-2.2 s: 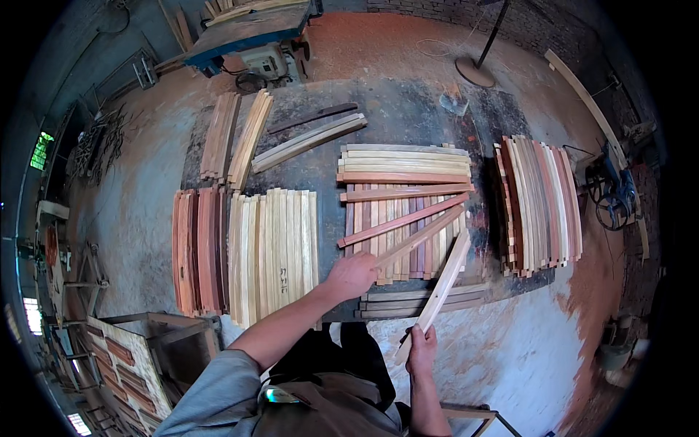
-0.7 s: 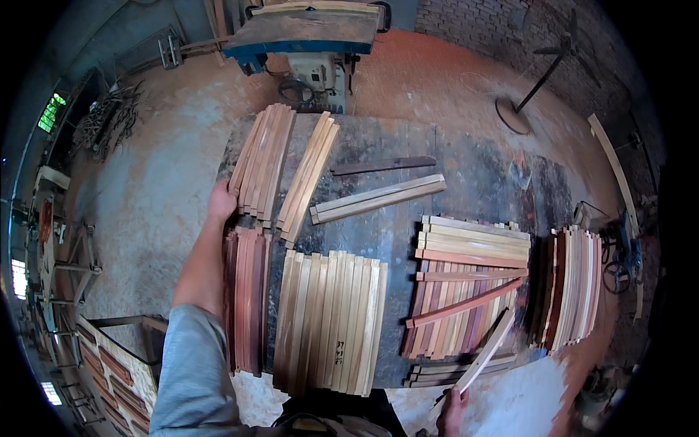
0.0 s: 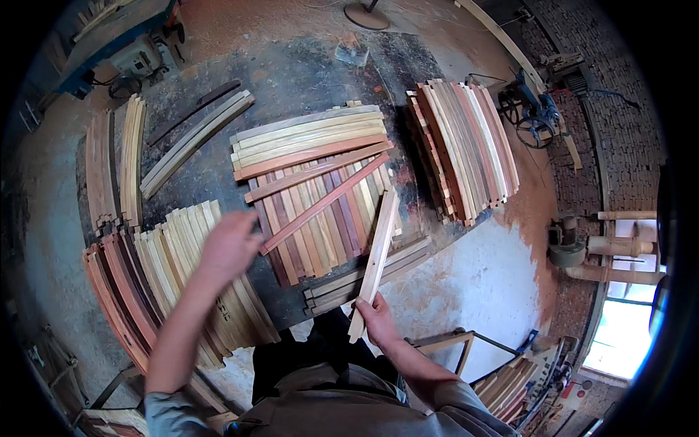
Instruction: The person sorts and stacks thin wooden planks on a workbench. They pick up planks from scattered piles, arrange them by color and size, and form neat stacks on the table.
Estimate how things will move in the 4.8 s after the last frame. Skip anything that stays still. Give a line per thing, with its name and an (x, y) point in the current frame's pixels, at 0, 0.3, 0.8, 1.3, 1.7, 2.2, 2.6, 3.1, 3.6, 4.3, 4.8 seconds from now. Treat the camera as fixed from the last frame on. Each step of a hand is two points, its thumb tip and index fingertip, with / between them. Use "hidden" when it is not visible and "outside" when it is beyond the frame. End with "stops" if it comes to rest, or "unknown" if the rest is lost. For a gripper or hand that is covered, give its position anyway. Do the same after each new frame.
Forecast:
pale pinkish-white planks: (377, 257) (380, 255) (390, 245) (390, 234) (380, 238) (374, 250) (374, 250) (378, 250) (383, 245) stops
red plank: (325, 202) (339, 194) (208, 235) (114, 316) stops
orange-brown plank: (319, 170) (319, 170) (319, 170) (319, 170) (319, 170) (334, 164) (329, 185) (326, 172) (322, 178) (337, 189) (320, 231)
salmon-orange plank: (311, 155) (311, 155) (311, 155) (311, 155) (311, 155) (311, 155) (311, 155) (311, 155) (315, 158) (331, 183) (314, 228)
left hand: (257, 235)/(253, 214) (289, 237)/(283, 227) (217, 308)/(217, 302) (154, 346)/(147, 350) (176, 295)/(161, 285) (284, 195)/(277, 186) (287, 218)/(279, 217) (275, 188)/(263, 171) (273, 197)/(245, 171) (297, 235)/(286, 216) (297, 275)/(301, 275)
right hand: (356, 299)/(358, 296) (367, 300)/(367, 299) (385, 283)/(384, 285) (382, 269)/(381, 274) (370, 277)/(369, 280) (360, 292)/(360, 293) (362, 293)/(361, 292) (368, 293)/(368, 290) (373, 289)/(372, 286) stops

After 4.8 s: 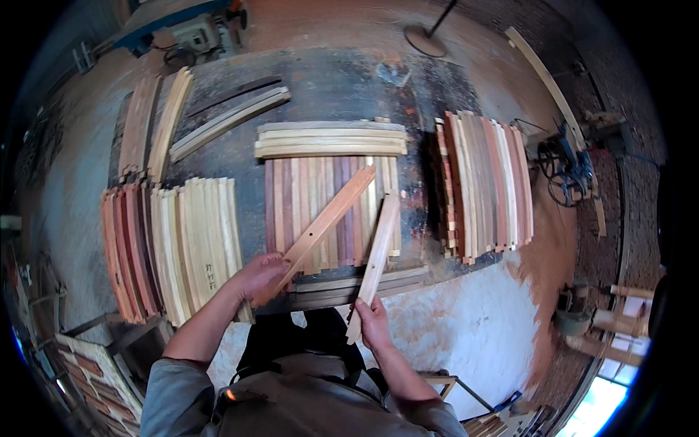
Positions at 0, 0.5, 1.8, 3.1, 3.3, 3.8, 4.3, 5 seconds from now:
pale pinkish-white planks: (377, 260) (388, 252) (387, 242) (369, 255) (371, 256) (382, 252) (387, 248) (379, 254)
orange-brown plank: (319, 232) (184, 222) (114, 254) stops
salmon-orange plank: (313, 227) (177, 223) (108, 255) stops
bunch of pale yellow planks: (331, 143) (331, 143) (331, 143) (340, 142) (339, 144) (330, 177) (189, 237) (193, 242)
left hand: (287, 267)/(292, 269) (197, 282)/(190, 275) (173, 226)/(153, 211) (303, 156)/(303, 133) (302, 155)/(302, 137) (298, 217)/(287, 203) (206, 285)/(182, 282) (257, 184)/(256, 175)
right hand: (356, 300)/(357, 300) (372, 291)/(372, 291) (369, 288)/(368, 286) (350, 294)/(350, 291) (351, 295)/(352, 289) (366, 295)/(366, 292) (373, 291)/(373, 285) (365, 295)/(365, 291)

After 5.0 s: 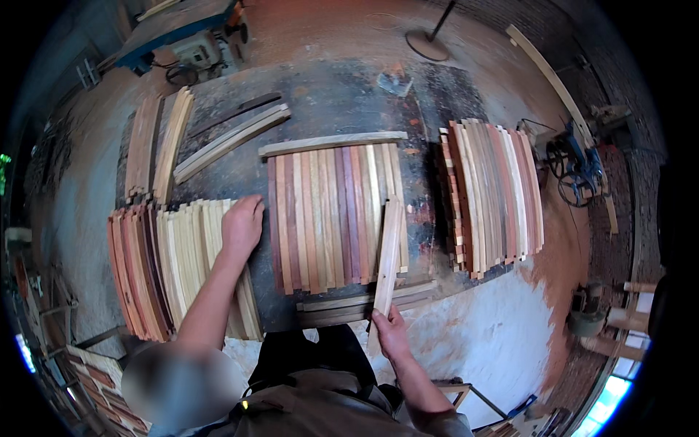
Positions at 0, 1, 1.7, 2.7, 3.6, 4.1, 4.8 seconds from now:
pale pinkish-white planks: (387, 270) (380, 270) (418, 295) (389, 333) (390, 338) (390, 342) (454, 344)
grey-beige plank: (332, 141) (317, 216) (353, 266) (366, 281) (366, 300) (369, 299) (331, 260)
bunch of dark grey-brown planks: (360, 305) (360, 305) (360, 305) (360, 305) (374, 313) (377, 312) (320, 256)
left hand: (260, 205)/(259, 196) (294, 261)/(294, 259) (304, 302)/(304, 288) (324, 317)/(328, 306) (331, 352)/(334, 311) (327, 351)/(335, 308) (296, 333)/(321, 303)
right hand: (373, 312)/(373, 307) (365, 314)/(368, 305) (378, 350)/(397, 333) (367, 342)/(355, 329) (380, 350)/(358, 333) (383, 352)/(358, 335) (446, 349)/(434, 342)

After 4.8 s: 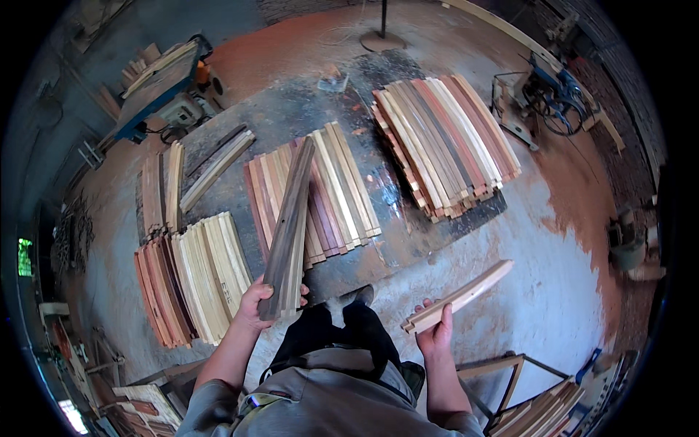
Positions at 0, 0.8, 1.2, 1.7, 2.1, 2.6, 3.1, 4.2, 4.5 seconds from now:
pale pinkish-white planks: (459, 297) (417, 272) (404, 270) (391, 256) (386, 249) (388, 249) (391, 237) (391, 243) (397, 248)
grey-beige plank: (295, 229) (272, 107) (291, 93) (291, 100) stops
bunch of dark grey-brown planks: (284, 227) (284, 115) (301, 100) (308, 100) (303, 102) (305, 101) (312, 99) stops
bunch of grey-beige planks: (216, 169) (216, 169) (216, 169) (216, 169) (216, 169) (216, 169) (216, 169) (217, 146) (235, 149)
left hand: (269, 290)/(295, 268) (264, 165)/(253, 136) (277, 139)/(272, 114) (287, 136)/(284, 119) (288, 135)/(287, 126) (288, 129)/(287, 125) (301, 128)/(297, 121) (211, 163)/(217, 164) (228, 165)/(231, 168)
right hand: (451, 305)/(437, 301) (398, 322)/(408, 319) (387, 321)/(396, 319) (377, 311)/(387, 311) (374, 304)/(386, 302) (377, 305)/(387, 303) (383, 298)/(391, 295) (384, 299)/(392, 295) (385, 304)/(394, 300)

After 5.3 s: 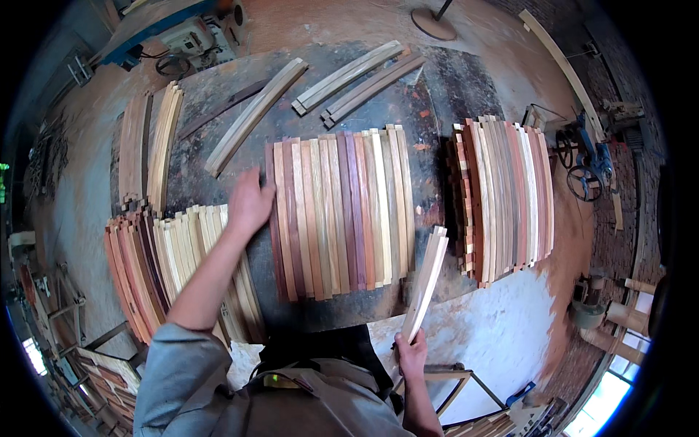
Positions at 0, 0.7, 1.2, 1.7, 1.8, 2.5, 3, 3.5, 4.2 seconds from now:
pale pinkish-white planks: (424, 287) (426, 276) (430, 263) (428, 260) (429, 261) (430, 272) stops
dark purplish-red plank: (274, 224) (267, 207) (270, 228) (270, 236) (268, 236) (267, 243) stops
left hand: (269, 185)/(256, 168) (271, 254)/(266, 255) (275, 278)/(265, 269) (291, 289)/(277, 270) (286, 288)/(274, 270) (290, 289)/(290, 285) (285, 280)/(276, 274) (290, 283)/(286, 281) (300, 290)/(291, 289)
right hand: (398, 336)/(403, 333) (413, 322)/(417, 319) (419, 303)/(433, 300) (421, 301)/(439, 290) (422, 302)/(441, 288) (385, 320)/(383, 315) (346, 298)/(340, 300) (353, 292)/(346, 296) (364, 289)/(356, 290)

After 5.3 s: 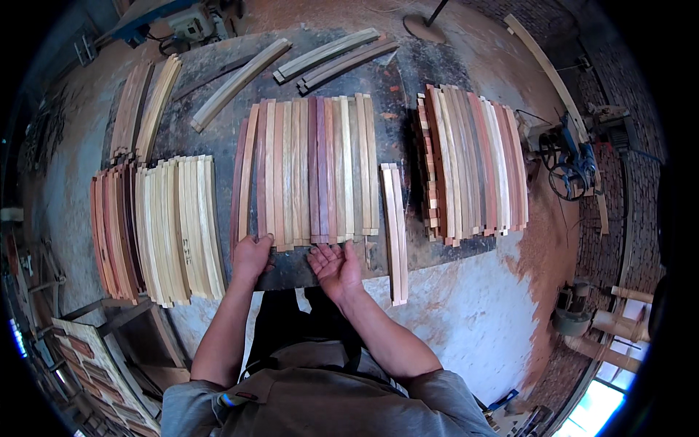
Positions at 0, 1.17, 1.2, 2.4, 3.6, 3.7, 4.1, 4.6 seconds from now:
mauve plank: (261, 173) (274, 187) (275, 188) (282, 204) (282, 213) (283, 215) (286, 206) (222, 198)
pair of purple planks: (319, 169) (326, 183) (326, 185) (305, 202) (301, 213) (303, 209) (310, 201) (243, 190)
left hand: (267, 235)/(265, 244) (278, 247)/(286, 253) (279, 250)/(287, 255) (300, 273)/(306, 270) (296, 282)/(297, 270) (297, 282)/(295, 265) (304, 281)/(285, 254) (246, 227)/(229, 215)
right hand: (350, 239)/(332, 247) (317, 248)/(308, 245) (316, 254)/(307, 251) (309, 279)/(314, 260) (308, 249)/(302, 251) (307, 243)/(299, 245) (325, 233)/(292, 244) (275, 264)/(269, 245)

